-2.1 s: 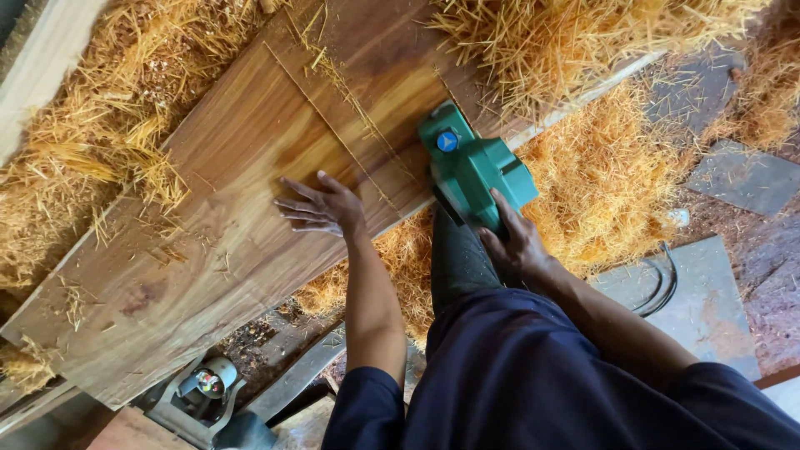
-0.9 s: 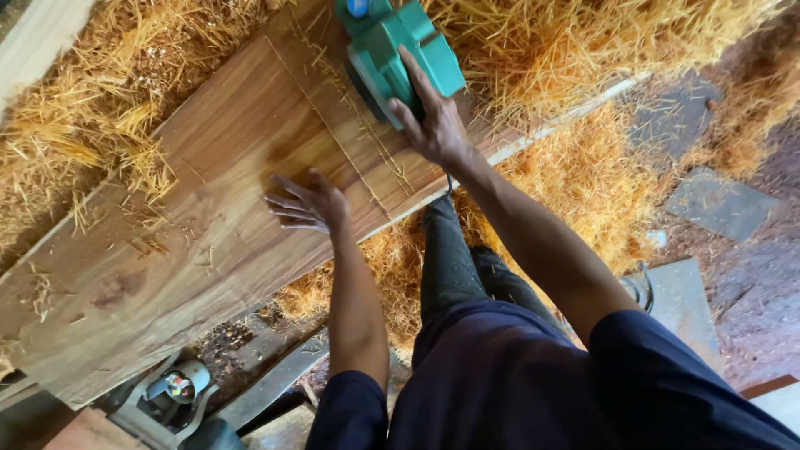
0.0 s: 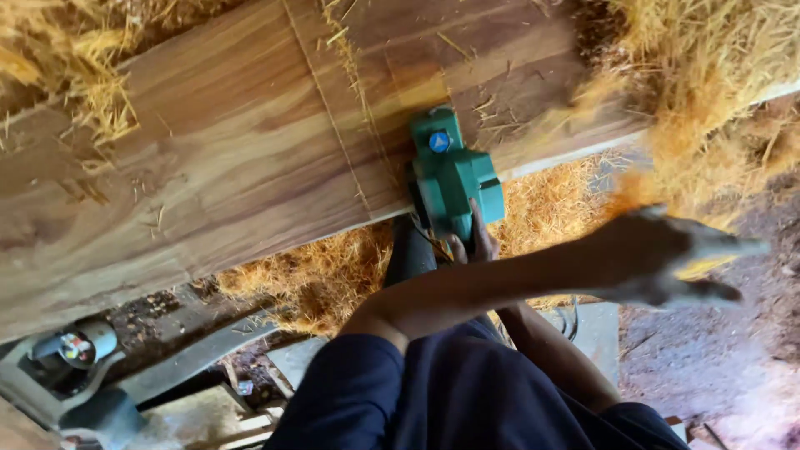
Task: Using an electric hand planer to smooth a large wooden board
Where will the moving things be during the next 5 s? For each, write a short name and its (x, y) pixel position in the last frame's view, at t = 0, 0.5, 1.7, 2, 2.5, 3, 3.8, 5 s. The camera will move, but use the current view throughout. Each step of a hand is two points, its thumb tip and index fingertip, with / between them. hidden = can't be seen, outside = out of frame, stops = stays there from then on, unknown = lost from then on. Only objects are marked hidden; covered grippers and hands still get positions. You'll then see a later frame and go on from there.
green electric hand planer: (452, 179) (431, 131) (462, 214) (454, 194) (435, 146) (412, 79) (400, 160) (374, 122)
pile of wood shavings: (688, 100) (619, 89) stops
left hand: (732, 305)/(767, 239) (236, 155)/(191, 171) (243, 168)/(200, 178) stops
right hand: (457, 251)/(469, 231) (428, 171)/(452, 125) (473, 268)/(490, 233) (465, 246)/(482, 209) (442, 192)/(462, 151) (415, 113)/(434, 63) (399, 199)/(426, 158) (371, 169)/(396, 124)

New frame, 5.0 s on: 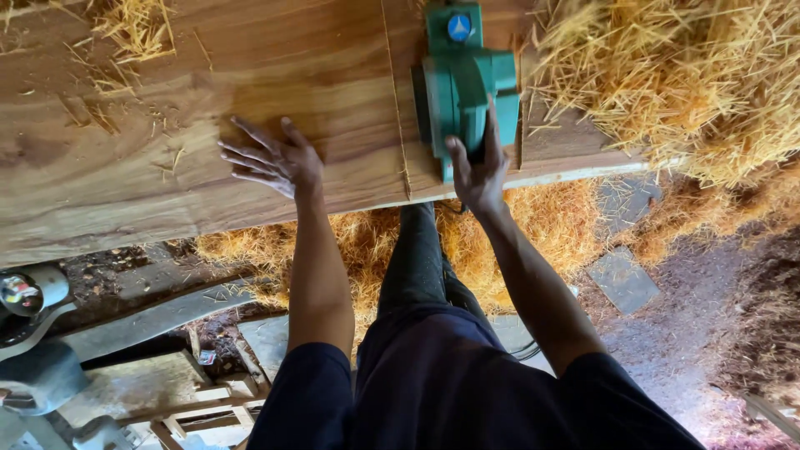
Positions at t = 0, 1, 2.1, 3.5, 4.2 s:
green electric hand planer: (468, 93) (477, 165) (469, 118) (436, 23) (472, 194)
right hand: (453, 142)/(489, 99) (477, 223)/(496, 180) (470, 170)/(491, 127) (453, 1)/(440, 4) (474, 252)/(491, 216)

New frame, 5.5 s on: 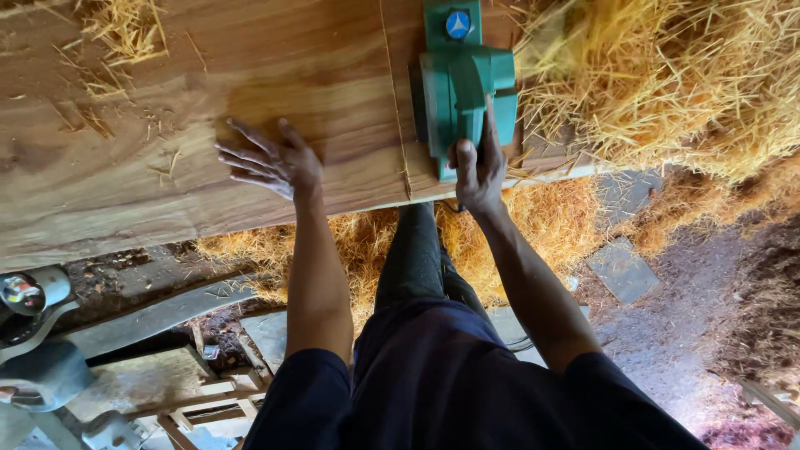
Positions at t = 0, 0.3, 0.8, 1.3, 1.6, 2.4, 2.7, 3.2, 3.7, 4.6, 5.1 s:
green electric hand planer: (466, 91) (463, 42) (442, 19) (481, 154) (481, 215) (482, 146) (487, 111) (481, 46) outside (483, 165) (480, 185)
right hand: (465, 143)/(484, 97) (465, 84)/(486, 32) outside (476, 212)/(492, 170) (479, 277)/(492, 241) (474, 211)/(490, 168) (475, 175)/(495, 128) (469, 99)/(488, 52) outside (478, 226)/(491, 185) (477, 250)/(490, 211)

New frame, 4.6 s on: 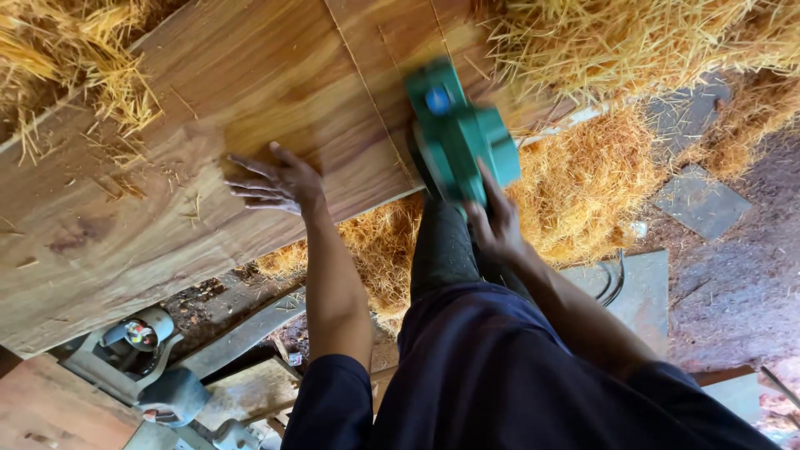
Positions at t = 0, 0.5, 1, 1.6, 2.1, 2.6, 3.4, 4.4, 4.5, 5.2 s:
green electric hand planer: (460, 141) (469, 161) (438, 86) outside outside outside (437, 97) (425, 181) (421, 175) (378, 114)
pile of wood shavings: (619, 48) (619, 48) (619, 48) (619, 48) (619, 48) (619, 48) (769, 0) outside stops
left hand: (269, 142)/(227, 155) (269, 143)/(226, 154) (267, 140)/(224, 152) (267, 142)/(225, 154) (266, 141)/(224, 156) outside (742, 381)/(768, 351) (233, 159)/(187, 178) stops
right hand: (470, 206)/(474, 160) (480, 229)/(485, 185) (442, 147)/(449, 98) (403, 43)/outside outside outside (450, 151)/(455, 105) (444, 241)/(451, 199) (441, 236)/(446, 194) (396, 166)/(402, 117)

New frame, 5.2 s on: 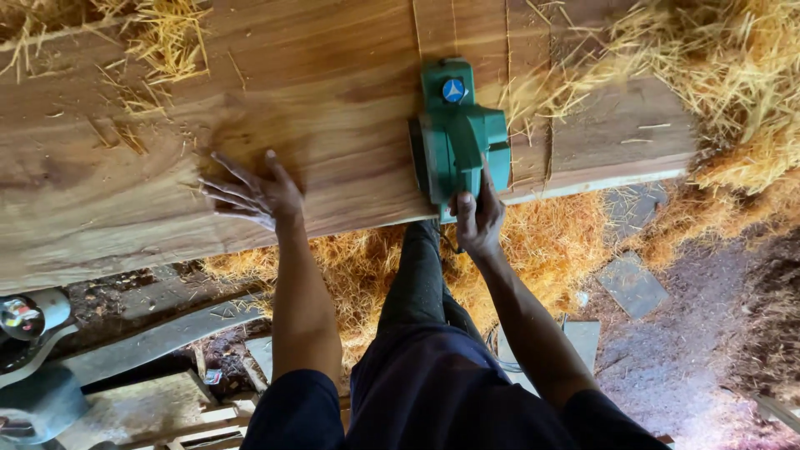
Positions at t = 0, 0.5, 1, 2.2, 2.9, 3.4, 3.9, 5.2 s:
green electric hand planer: (461, 144) (455, 67) (439, 73) (469, 210) (454, 134) (442, 62) hidden (471, 203)
right hand: (469, 195)/(479, 152) (459, 103)/(477, 56) (451, 66)/(454, 62) (475, 270)/(489, 236) (464, 190)/(475, 147) (456, 93)/(474, 46) unknown

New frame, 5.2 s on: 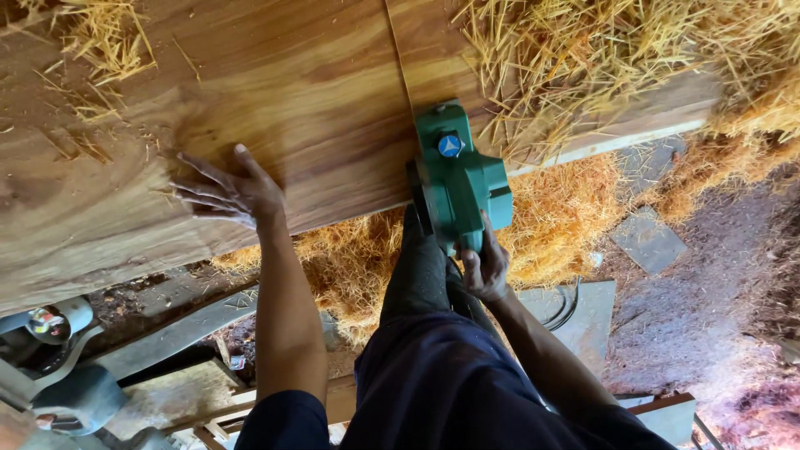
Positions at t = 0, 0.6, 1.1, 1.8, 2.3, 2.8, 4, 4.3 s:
green electric hand planer: (460, 185) (440, 88) outside (400, 39) (464, 159) (468, 196) (446, 40) outside
right hand: (474, 255)/(484, 214) (446, 150)/(462, 101) (425, 47)/outside (418, 20)/(403, 8) (467, 226)/(479, 183) (476, 268)/(485, 228) (441, 97)/(457, 41) (433, 40)/outside

